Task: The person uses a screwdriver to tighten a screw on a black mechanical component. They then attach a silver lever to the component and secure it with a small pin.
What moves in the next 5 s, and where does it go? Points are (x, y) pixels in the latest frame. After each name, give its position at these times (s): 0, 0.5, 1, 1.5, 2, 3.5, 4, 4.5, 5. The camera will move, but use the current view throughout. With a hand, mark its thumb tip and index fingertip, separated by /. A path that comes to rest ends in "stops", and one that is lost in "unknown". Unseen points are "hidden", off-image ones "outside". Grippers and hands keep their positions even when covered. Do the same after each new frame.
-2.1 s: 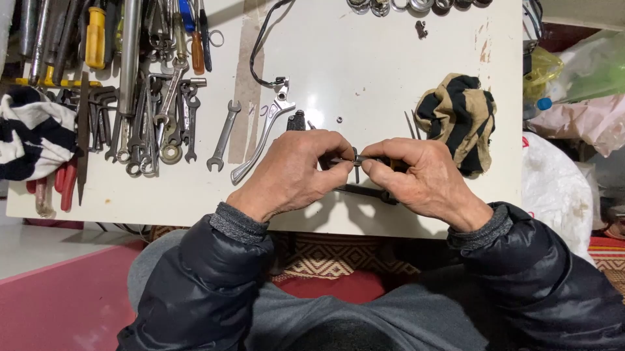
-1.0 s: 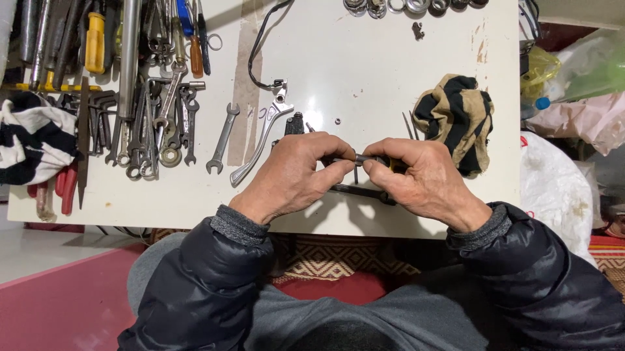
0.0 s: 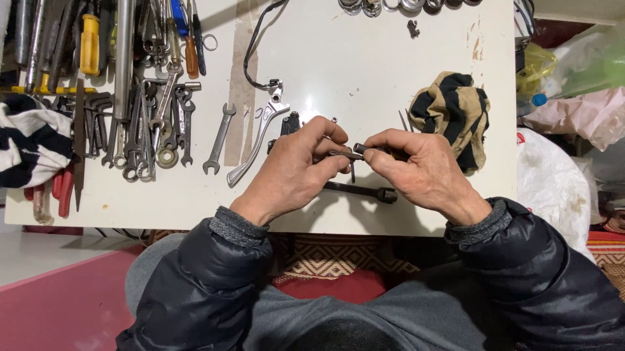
metal screwdriver bit: (348, 155) (345, 155) (346, 156) (349, 157) (346, 155) (344, 145) (344, 142) (341, 135) (345, 139)
left hand: (340, 160)/(344, 139) (338, 160)/(344, 141) (338, 160)/(345, 142) (338, 160)/(344, 144) (339, 159)/(344, 141) (335, 147)/(343, 140) (346, 151)/(347, 137) (334, 134)/(336, 127) (338, 137)/(338, 130)
right hand: (370, 154)/(361, 154) (369, 155)/(359, 155) (364, 158)/(358, 156) (370, 149)/(362, 147) (361, 151)/(361, 149) (360, 159)/(359, 149) (362, 154)/(361, 146) (364, 145)/(357, 138) (364, 145)/(358, 135)

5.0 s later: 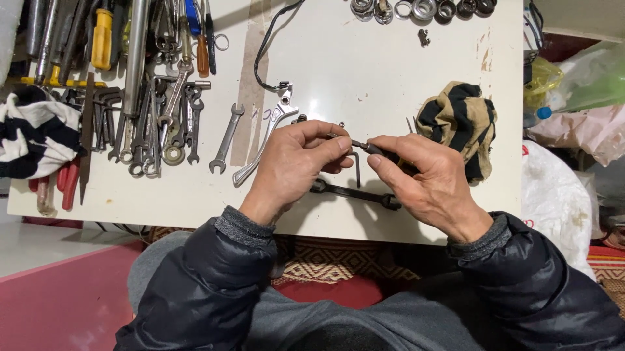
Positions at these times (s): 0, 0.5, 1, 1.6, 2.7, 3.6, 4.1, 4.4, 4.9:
metal screwdriver bit: (354, 143) (355, 146) (360, 147) (359, 147) (357, 138) (363, 126) (371, 113) (369, 112) (362, 119)
black brake master cylinder: (300, 119) (300, 119) (300, 119) (300, 119) (300, 119) (300, 119) (291, 146) (292, 143) (302, 124)
left hand: (348, 141)/(347, 135) (352, 144)/(353, 136) (359, 147)/(360, 142) (357, 143)/(358, 141) (344, 144)/(341, 127) (291, 129)/(293, 128) (316, 157)/(285, 144) (316, 155)/(290, 141) (318, 131)/(322, 130)
right hand: (374, 151)/(368, 140) (373, 156)/(369, 145) (376, 158)/(370, 145) (369, 158)/(364, 143) (378, 159)/(370, 143) (386, 176)/(368, 136) (397, 166)/(380, 127) (400, 158)/(378, 123) (393, 165)/(372, 132)

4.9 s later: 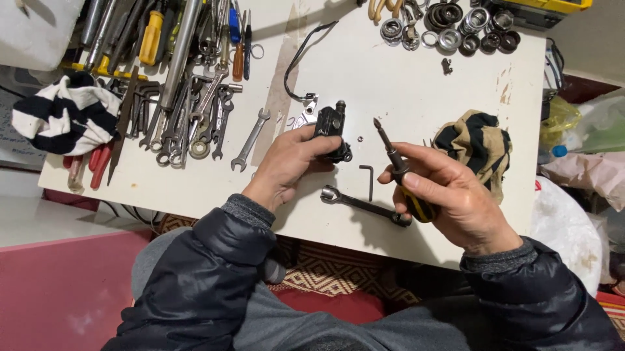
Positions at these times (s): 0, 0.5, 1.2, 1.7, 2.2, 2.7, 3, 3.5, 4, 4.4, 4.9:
metal screwdriver bit: (382, 134) (381, 135) (370, 143) (369, 143) (366, 151) (367, 154) (367, 153) (367, 153) (366, 153) (366, 156) (365, 160)
black brake master cylinder: (331, 130) (337, 118) (324, 120) (322, 120) (330, 123) (333, 122) (332, 121) (331, 123) (330, 124) (335, 126) (341, 128)
left hand: (340, 141)/(342, 140) (339, 130)/(339, 122) (349, 144)/(339, 103) (353, 135)/(339, 106) (357, 147)/(339, 110) (359, 145)/(338, 101) (358, 144)/(333, 100) (357, 145)/(338, 108) (358, 144)/(333, 108) (356, 149)/(323, 103) (358, 156)/(331, 103)
right hand: (408, 180)/(390, 147) (406, 179)/(388, 147) (395, 184)/(386, 152) (395, 182)/(385, 154) (392, 187)/(382, 157) (392, 187)/(383, 159) (392, 185)/(381, 161) (391, 184)/(380, 159) (390, 185)/(380, 161) (392, 184)/(378, 163) (392, 188)/(376, 169)

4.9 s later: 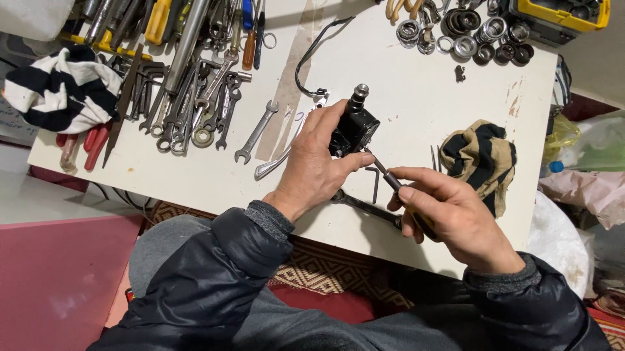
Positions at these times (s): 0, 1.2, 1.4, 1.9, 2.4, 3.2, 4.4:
yellow and black screwdriver: (408, 195) (408, 190) (413, 186) (417, 185) (421, 185) (417, 195) (418, 185)
black brake master cylinder: (355, 128) (363, 141) (348, 130) (351, 130) stops
left hand: (370, 157)/(346, 101) (379, 172)/(361, 116) (373, 160)/(350, 112) (369, 157)/(353, 115) (370, 161)/(353, 122) (365, 158)/(349, 118) (364, 159)/(347, 120)
right hand: (402, 193)/(386, 173) (407, 191)/(397, 187) (413, 185)/(401, 178) (414, 187)/(402, 176) (415, 191)/(407, 175) (398, 206)/(418, 185) (411, 194)/(419, 200)

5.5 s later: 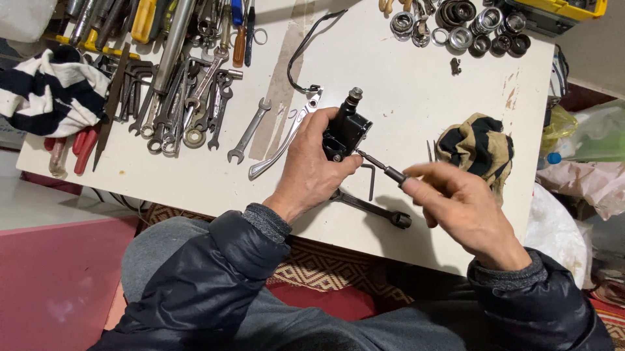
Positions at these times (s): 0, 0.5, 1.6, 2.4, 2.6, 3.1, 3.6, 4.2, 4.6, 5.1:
right hand: (406, 185)/(401, 180) (395, 195)/(407, 178) (408, 184)/(410, 197) (399, 198)/(411, 190) (407, 185)/(400, 186) (403, 188)/(400, 170) (397, 199)/(410, 177) (400, 196)/(411, 190) (397, 201)/(410, 186) (401, 191)/(407, 194)

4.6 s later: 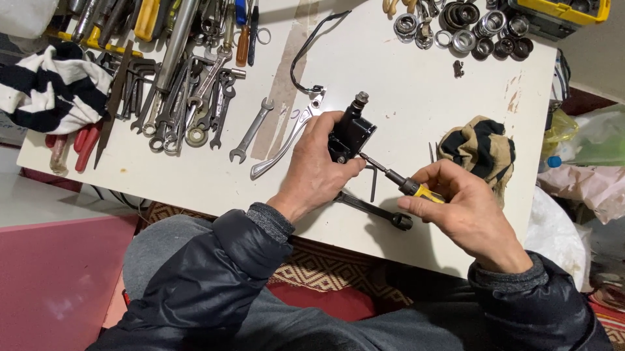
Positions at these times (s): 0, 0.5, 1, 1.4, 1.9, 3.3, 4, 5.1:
right hand: (400, 203)/(412, 188) (403, 193)/(409, 196) (408, 187)/(407, 199) (399, 199)/(412, 188) (398, 198)/(414, 187) (404, 182)/(401, 180) (389, 204)/(407, 177) (390, 203)/(403, 181)

